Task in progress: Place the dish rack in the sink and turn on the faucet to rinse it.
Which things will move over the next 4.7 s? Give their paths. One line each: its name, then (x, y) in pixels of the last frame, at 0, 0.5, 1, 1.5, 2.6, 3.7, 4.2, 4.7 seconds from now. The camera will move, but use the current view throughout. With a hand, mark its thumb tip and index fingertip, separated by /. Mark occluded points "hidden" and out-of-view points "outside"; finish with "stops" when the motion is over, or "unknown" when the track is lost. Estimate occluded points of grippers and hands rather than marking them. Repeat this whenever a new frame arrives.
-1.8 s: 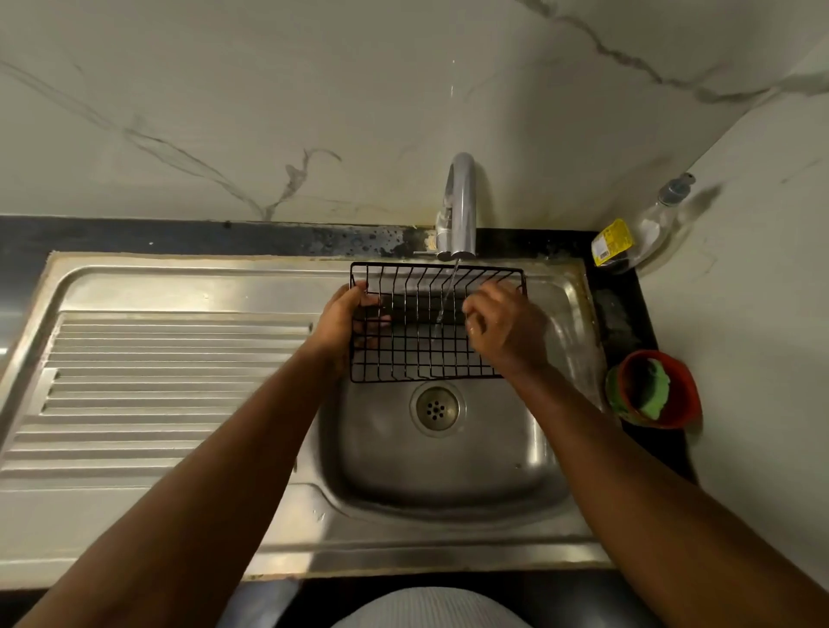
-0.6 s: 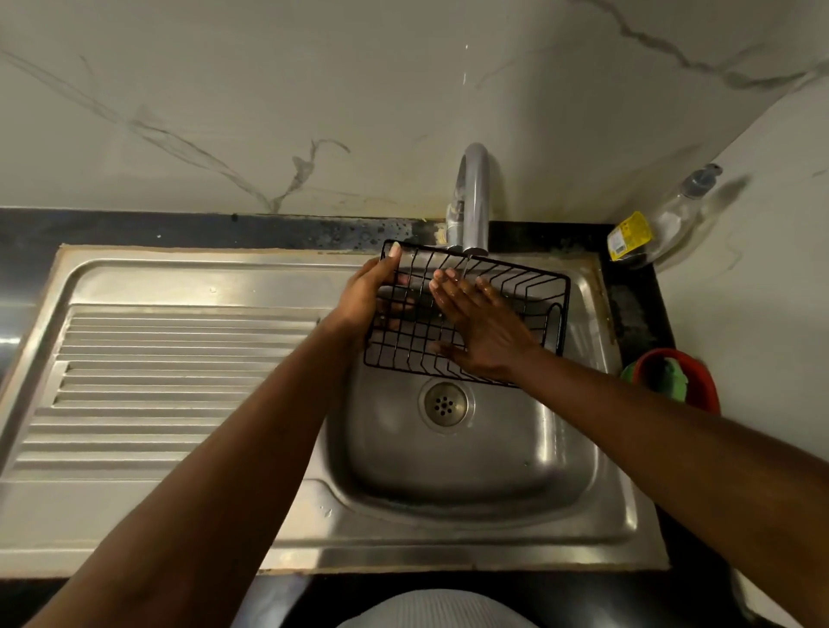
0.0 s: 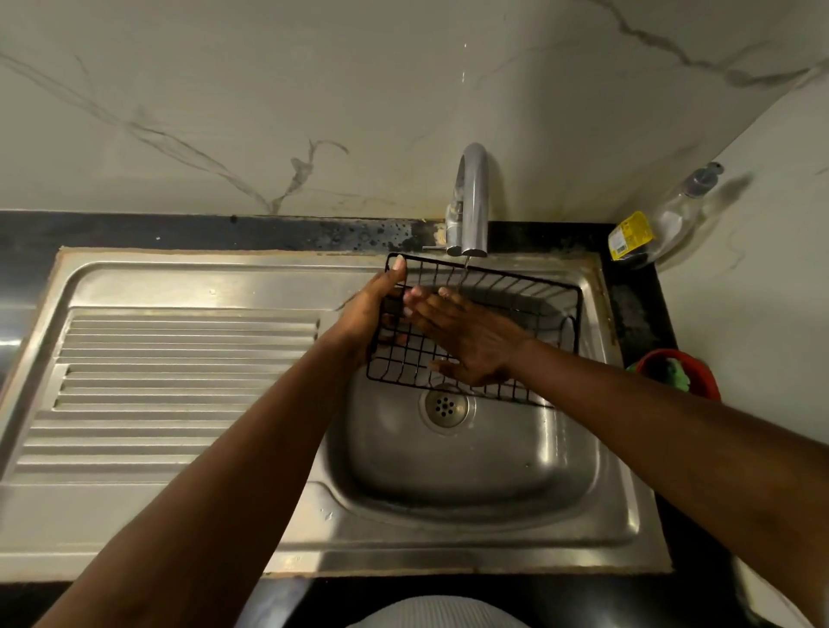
black wire dish rack: (474, 330) (477, 319) (471, 325) (480, 333) (465, 326) (469, 329) (470, 352) (458, 320)
left hand: (404, 262)/(418, 280) (404, 254)/(424, 274) (410, 254)/(420, 280) (403, 267)/(419, 285) (397, 257)/(406, 271) (396, 272)/(406, 287) (404, 282)/(415, 293) (373, 273)/(394, 289)
right hand: (427, 361)/(412, 304) (425, 342)/(420, 281) (437, 359)/(426, 304) (454, 370)/(409, 371) (426, 348)/(412, 301) (392, 353)/(398, 292) (481, 308)/(483, 338) (423, 325)/(410, 351)

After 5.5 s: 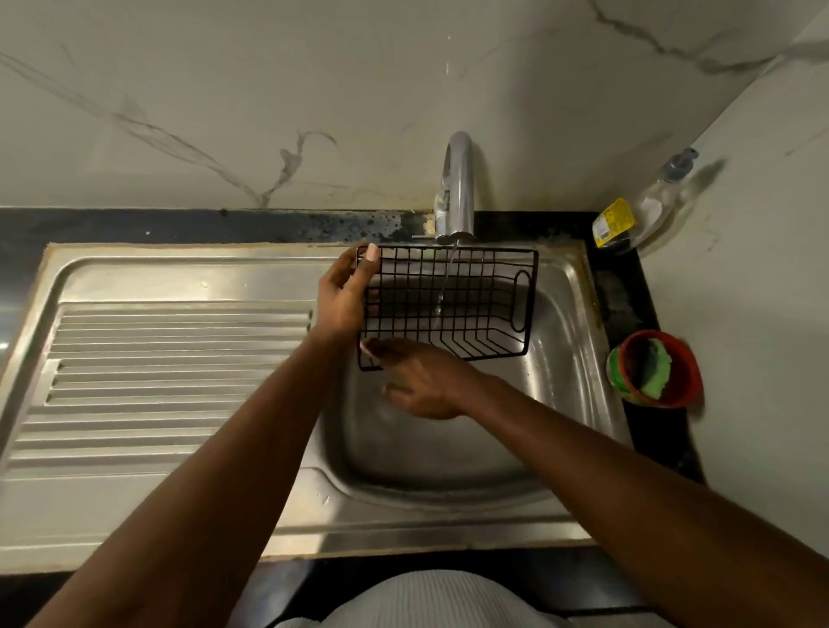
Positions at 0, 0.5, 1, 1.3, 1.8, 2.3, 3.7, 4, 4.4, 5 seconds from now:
black wire dish rack: (447, 303) (443, 299) (439, 304) (428, 296) (389, 294) (375, 299) (411, 333) (410, 331) (398, 327) (406, 322)
left hand: (375, 250)/(385, 259) (365, 238)/(372, 244) (361, 249)/(370, 258) (357, 238)/(375, 253) (385, 293)/(417, 305) (336, 289)/(378, 292) (370, 302)/(407, 327) (366, 306)/(409, 332) (357, 289)/(400, 314) (361, 295)/(403, 321)
right hand: (385, 385)/(370, 343) (442, 362)/(456, 347) (447, 368)/(426, 336) (443, 370)/(447, 371) (391, 352)/(388, 353) (394, 435)/(379, 392) (408, 360)/(419, 309) (436, 401)/(415, 370) (437, 336)/(424, 308) (458, 403)/(426, 395)

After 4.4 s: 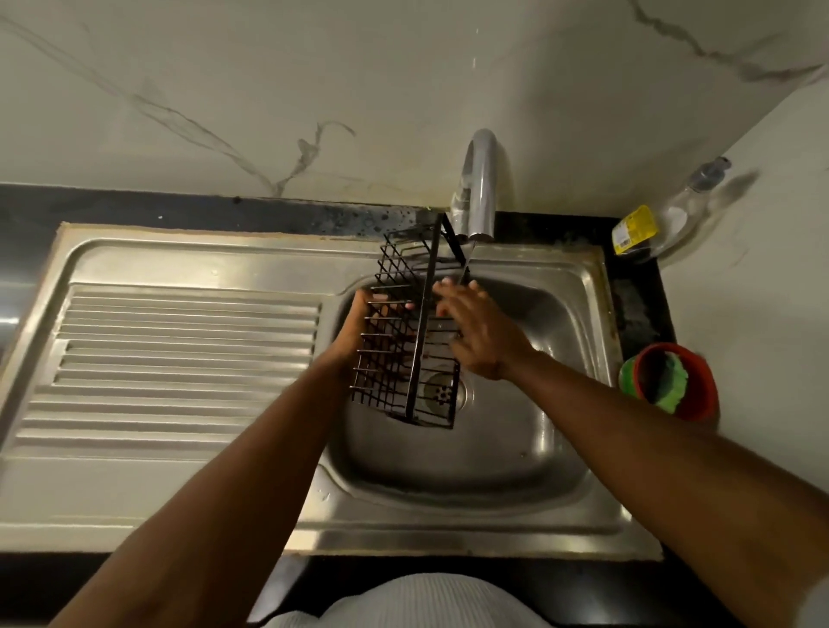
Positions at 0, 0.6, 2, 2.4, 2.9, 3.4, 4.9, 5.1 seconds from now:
black wire dish rack: (408, 326) (416, 321) (418, 333) (453, 324) (465, 367) (475, 339) (468, 315) (480, 309)
left hand: (368, 285)/(411, 313) (372, 292)/(413, 320) (359, 326)/(398, 348) (358, 276)/(394, 297) (405, 321)/(409, 299) (409, 302)/(419, 286) (407, 298)/(405, 257) (413, 280)/(413, 264)
right hand: (447, 337)/(435, 308) (465, 407)/(432, 396) (430, 399)/(448, 394) (405, 362)/(405, 357) (460, 317)/(448, 338) (415, 295)/(419, 300) (481, 284)/(490, 308) (487, 246)/(510, 282)

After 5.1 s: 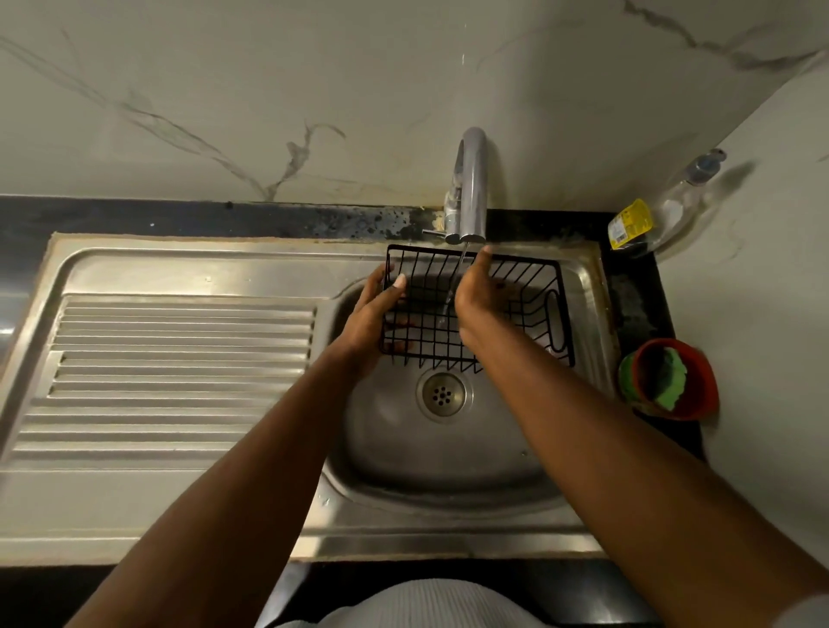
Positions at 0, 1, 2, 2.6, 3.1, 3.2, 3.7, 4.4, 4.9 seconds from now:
black wire dish rack: (475, 309) (455, 304) (446, 300) (451, 311) (456, 296) (453, 297) (469, 317) (462, 353) (441, 319)
left hand: (407, 282)/(406, 266) (387, 257)/(396, 257) (362, 252)/(380, 259) (382, 250)/(395, 262) (383, 243)/(398, 256) (383, 242)/(393, 253) (405, 241)/(414, 255) (423, 254)/(425, 280) (384, 258)/(395, 280)
right hand: (481, 246)/(505, 281) (422, 350)/(414, 343) (478, 267)/(456, 280) (428, 349)/(398, 305) (422, 323)/(411, 269) (431, 320)/(427, 266) (412, 348)/(392, 302) (401, 372)/(373, 337) (425, 345)/(426, 298)

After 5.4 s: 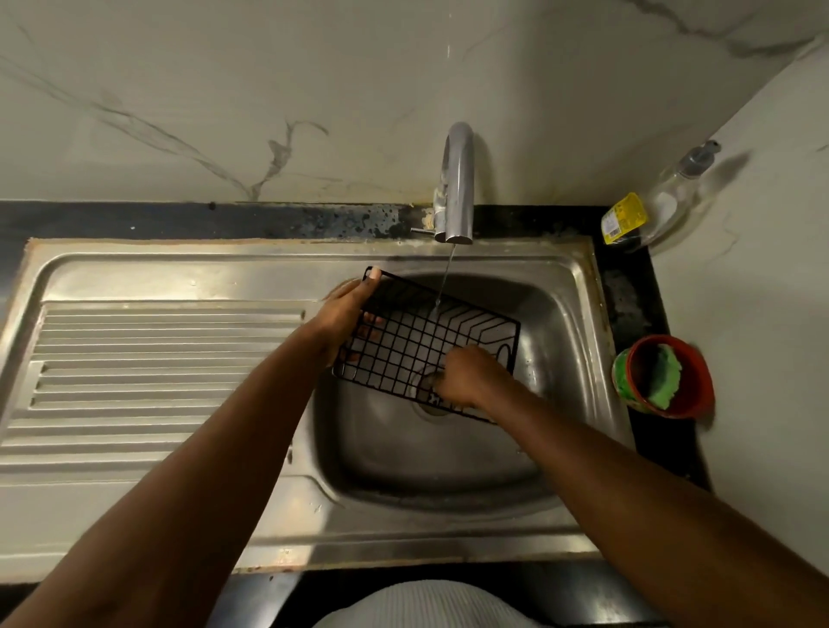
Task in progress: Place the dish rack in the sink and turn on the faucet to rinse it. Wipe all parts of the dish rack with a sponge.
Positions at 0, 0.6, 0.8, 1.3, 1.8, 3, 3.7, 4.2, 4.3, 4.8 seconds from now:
green sponge: (663, 377) (663, 377) (663, 377) (663, 377) (663, 377) (663, 377) (692, 388) (669, 376) (678, 360) (629, 310)
left hand: (373, 273)/(379, 285) (385, 293)/(378, 300) (398, 316)/(378, 316) (378, 331)/(370, 334) (374, 292)/(374, 306) (400, 296)/(401, 308) (536, 365)/(529, 373) (526, 368)/(512, 372) (517, 365)/(506, 371) (448, 392)/(439, 377)
right hand: (435, 380)/(449, 385) (519, 340)/(514, 346) (514, 343)/(509, 350) (501, 360)/(512, 344) (466, 275)/(472, 263) (474, 257)/(479, 234) (662, 390)/(681, 374) (649, 383)/(688, 359) (661, 371)/(691, 351) (608, 312)/(631, 294)

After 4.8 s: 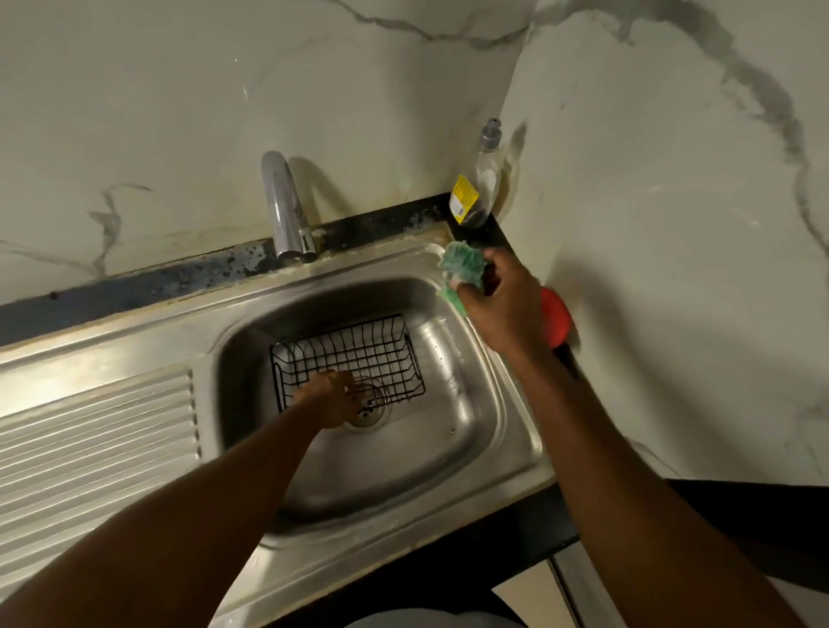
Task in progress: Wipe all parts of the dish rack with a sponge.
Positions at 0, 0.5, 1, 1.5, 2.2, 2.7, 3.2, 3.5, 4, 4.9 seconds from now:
black wire dish rack: (347, 369) (347, 369) (354, 371) (370, 385) (371, 383) (354, 367) (361, 356) (350, 352) stops
green sponge: (461, 272) (389, 348) (379, 351) (301, 379) (350, 351) (366, 344) (296, 382) (352, 353) (311, 372) (380, 359)
left hand: (364, 400)/(354, 389) (307, 374)/(256, 355) (301, 390)/(284, 382) (301, 382)/(301, 371) (297, 388)/(301, 364) (280, 369)/(282, 344) (284, 354)/(289, 340) (272, 358)/(275, 332) (276, 355)/(277, 331) (269, 342)/(273, 324)
right hand: (456, 280)/(471, 259) (382, 350)/(396, 329) (378, 351)/(386, 336) (302, 386)/(292, 378) (361, 360)/(350, 350) (381, 344)/(369, 338) (286, 401)/(272, 380) (372, 357)/(353, 350) (317, 380)/(302, 373) (398, 361)/(383, 335)

